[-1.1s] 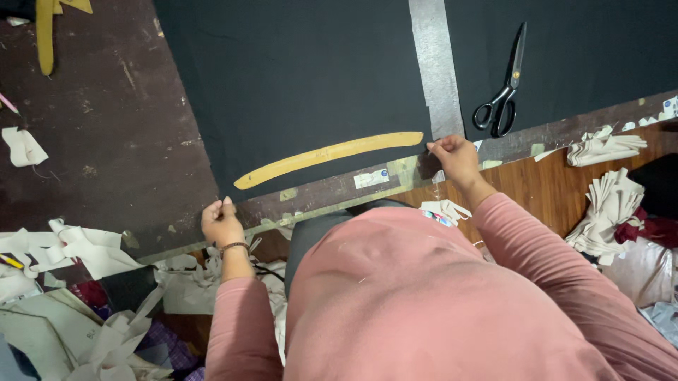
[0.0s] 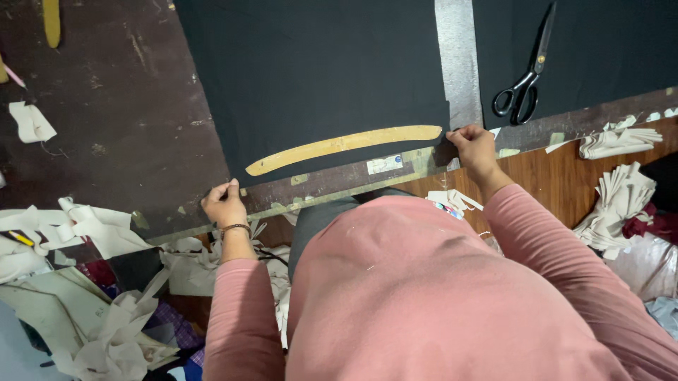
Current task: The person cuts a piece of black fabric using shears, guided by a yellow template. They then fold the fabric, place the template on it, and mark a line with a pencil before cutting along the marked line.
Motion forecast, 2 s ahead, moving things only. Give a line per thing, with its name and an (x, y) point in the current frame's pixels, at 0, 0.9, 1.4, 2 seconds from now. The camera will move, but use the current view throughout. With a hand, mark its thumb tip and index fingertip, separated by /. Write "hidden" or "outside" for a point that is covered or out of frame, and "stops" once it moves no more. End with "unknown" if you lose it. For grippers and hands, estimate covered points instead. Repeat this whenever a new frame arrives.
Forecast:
left hand: (236, 183)/(230, 187) (267, 196)/(260, 181) (238, 185)/(230, 187) (236, 185)/(232, 189)
right hand: (447, 136)/(450, 138) (445, 152)/(434, 144) (452, 140)/(456, 142) (448, 141)/(451, 141)

